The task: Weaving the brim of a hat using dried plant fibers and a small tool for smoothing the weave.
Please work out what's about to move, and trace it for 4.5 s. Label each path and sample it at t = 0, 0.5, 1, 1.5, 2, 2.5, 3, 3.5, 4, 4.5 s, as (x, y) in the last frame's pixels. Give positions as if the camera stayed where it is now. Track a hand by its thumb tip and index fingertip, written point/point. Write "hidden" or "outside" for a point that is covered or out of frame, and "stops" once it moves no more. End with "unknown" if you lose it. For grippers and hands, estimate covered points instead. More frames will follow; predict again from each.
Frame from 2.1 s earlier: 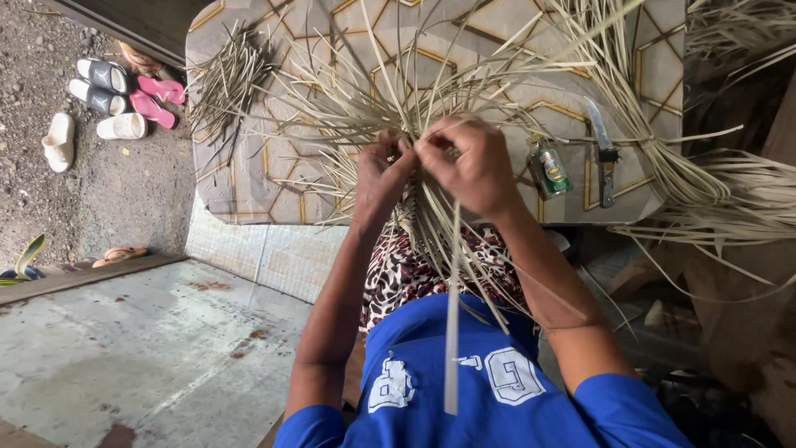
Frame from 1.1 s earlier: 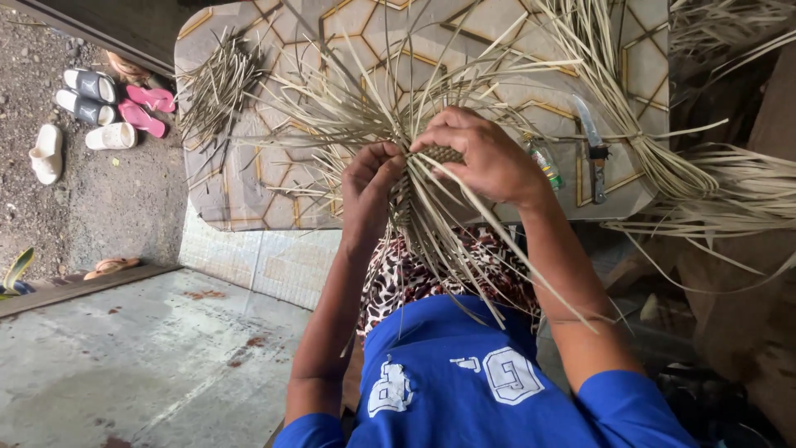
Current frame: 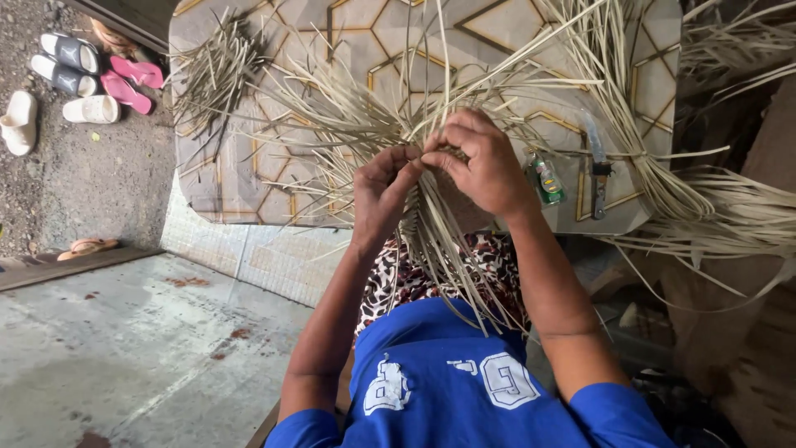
partly woven straw hat: (443, 182) (443, 171) (441, 171) (448, 167) (448, 174) stops
left hand: (425, 163)/(424, 157) (423, 155)/(421, 155) (425, 160)/(421, 154) (408, 161)/(411, 159) (397, 164)/(402, 150) (419, 164)/(416, 168) (415, 168)/(411, 149) (417, 170)/(420, 156) (427, 164)/(422, 154) (426, 157)/(414, 156)
right hand: (422, 158)/(432, 150) (431, 170)/(431, 168) (442, 124)/(456, 132) (394, 188)/(401, 196) (366, 248)/(368, 257) (353, 264)/(351, 264) (435, 174)/(427, 157) (423, 168)/(430, 160) (429, 126)/(434, 132) (447, 169)/(450, 179)

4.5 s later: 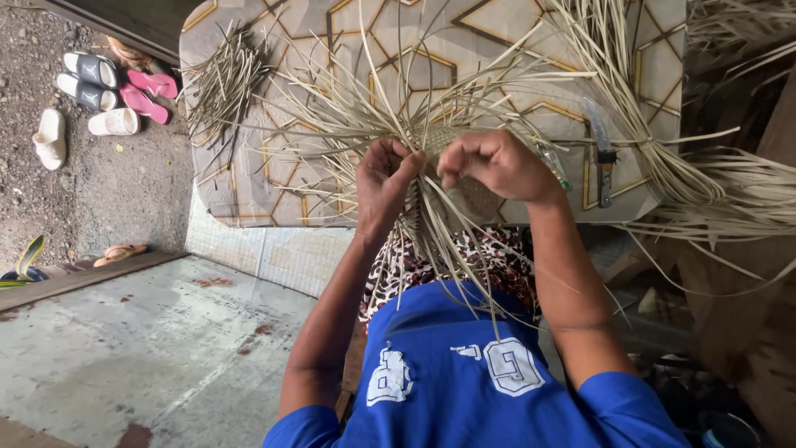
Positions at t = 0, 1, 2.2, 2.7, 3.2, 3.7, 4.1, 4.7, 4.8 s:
left hand: (423, 155)/(411, 154) (408, 162)/(410, 152) (405, 164)/(409, 151) (399, 174)/(416, 165) stops
right hand: (443, 167)/(448, 177) (360, 249)/(358, 250) (429, 182)/(429, 181) (450, 139)/(433, 120) (395, 134)/(392, 130) (436, 123)/(438, 127) (388, 163)/(391, 158) (402, 149)/(414, 146) (405, 151)/(417, 150)

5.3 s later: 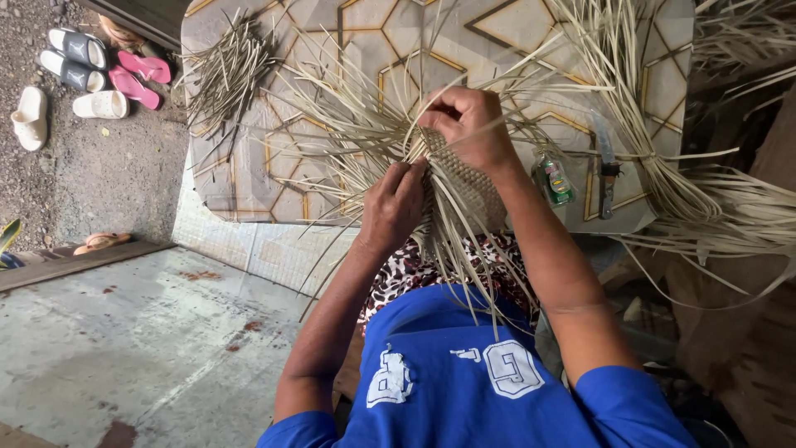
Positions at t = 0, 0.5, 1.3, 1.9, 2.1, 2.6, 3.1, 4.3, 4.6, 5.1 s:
partly woven straw hat: (455, 184) (453, 187) (461, 181) (467, 173) (466, 170) (470, 168) (475, 165) (473, 165) (470, 162) (465, 169)
left hand: (415, 175)/(423, 161) (405, 176)/(415, 162) (402, 230)/(417, 161) (421, 195)/(424, 146) (419, 192)/(428, 152) (418, 200)/(424, 151) (425, 209)/(429, 151) (473, 228)/(418, 146) (459, 219)/(431, 155) (438, 167)/(443, 175)
right hand: (419, 113)/(423, 116) (448, 158)/(433, 152) (485, 192)/(481, 150) (470, 221)/(489, 168) (429, 152)/(449, 103) (491, 240)/(482, 238) (490, 226)/(480, 201) (543, 167)/(521, 138) (531, 187)/(507, 157) (521, 148)/(509, 138)

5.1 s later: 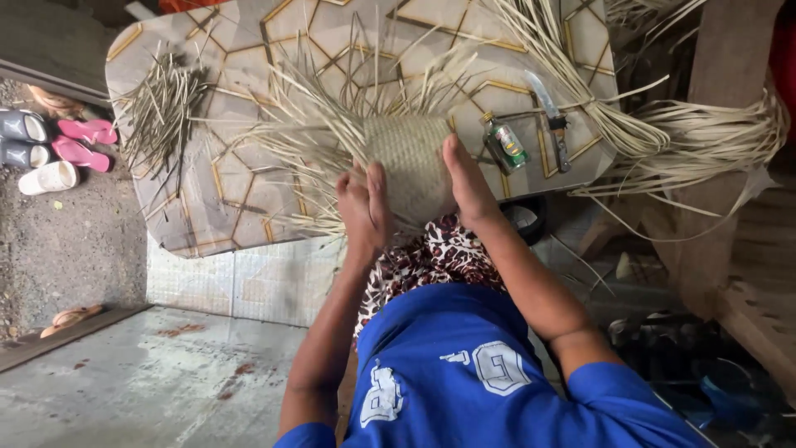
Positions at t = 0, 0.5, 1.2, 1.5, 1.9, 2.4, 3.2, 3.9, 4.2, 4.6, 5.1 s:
partly woven straw hat: (403, 167) (401, 159) (397, 164) (399, 165) (395, 170) (387, 169) stops
small glass bottle with yellow cap: (504, 143) (499, 131) (523, 141) (473, 172) (418, 108) (429, 115) (495, 171) (457, 138) (477, 191) (438, 137) (421, 119)
left hand: (375, 171)/(386, 176) (385, 161)/(374, 180) (376, 166)/(370, 160) (373, 182)/(370, 159) (374, 185)/(380, 169) (373, 184)/(371, 160) (371, 187)/(354, 155) (366, 186)/(351, 154) (364, 187)/(352, 156) (366, 187)/(366, 163) (369, 186)/(365, 160)
right hand: (448, 137)/(440, 128) (474, 136)/(513, 104) (552, 129)/(520, 105) (442, 190)/(455, 153) (393, 85)/(390, 91) (403, 79)/(399, 105) (509, 180)/(470, 152) (451, 145)/(426, 124) (470, 214)/(448, 177) (421, 137)/(406, 130) (402, 117)/(393, 121)

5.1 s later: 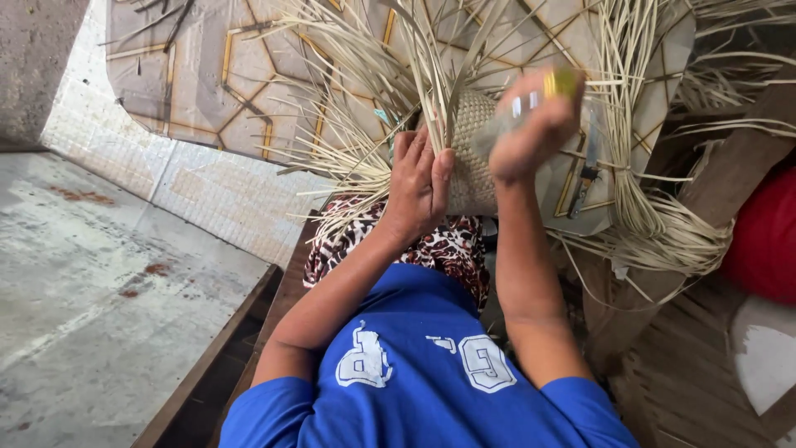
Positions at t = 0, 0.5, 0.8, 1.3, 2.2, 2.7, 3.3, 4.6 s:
small glass bottle with yellow cap: (520, 108) (506, 95) (511, 213) (500, 222) (493, 158) (499, 120) (495, 197) (465, 230)
left hand: (447, 154)/(451, 123) (449, 159)/(447, 118) (450, 157)/(446, 115) (453, 154)/(448, 113) (435, 157)/(444, 108) (426, 150)/(447, 111) (432, 145)/(449, 113) (435, 149)/(448, 125)
right hand: (561, 108)/(524, 101) (545, 86)/(505, 80) (509, 237)/(508, 192) (506, 262)/(501, 201) (522, 177)/(505, 138) (529, 125)/(502, 114) (480, 212)/(495, 182) (455, 280)/(465, 215)

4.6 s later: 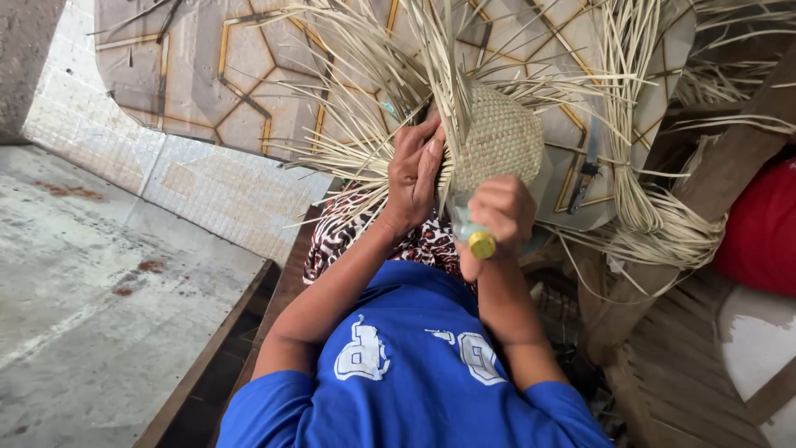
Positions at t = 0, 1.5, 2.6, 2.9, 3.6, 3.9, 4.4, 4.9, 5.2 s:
small glass bottle with yellow cap: (470, 228) (555, 172) (583, 145) (572, 84) (550, 69) (563, 115) (549, 128) (549, 146) (523, 42)
left hand: (437, 146)/(450, 123) (466, 182)/(449, 132) (460, 174)/(451, 124) stops
right hand: (461, 278)/(470, 213) (595, 208)/(559, 141) (636, 160)/(594, 124) (629, 64)/(579, 62) (623, 28)/(555, 53) (626, 122)/(562, 99) (583, 133)/(536, 107) (577, 163)/(544, 131) (567, 15)/(530, 27)

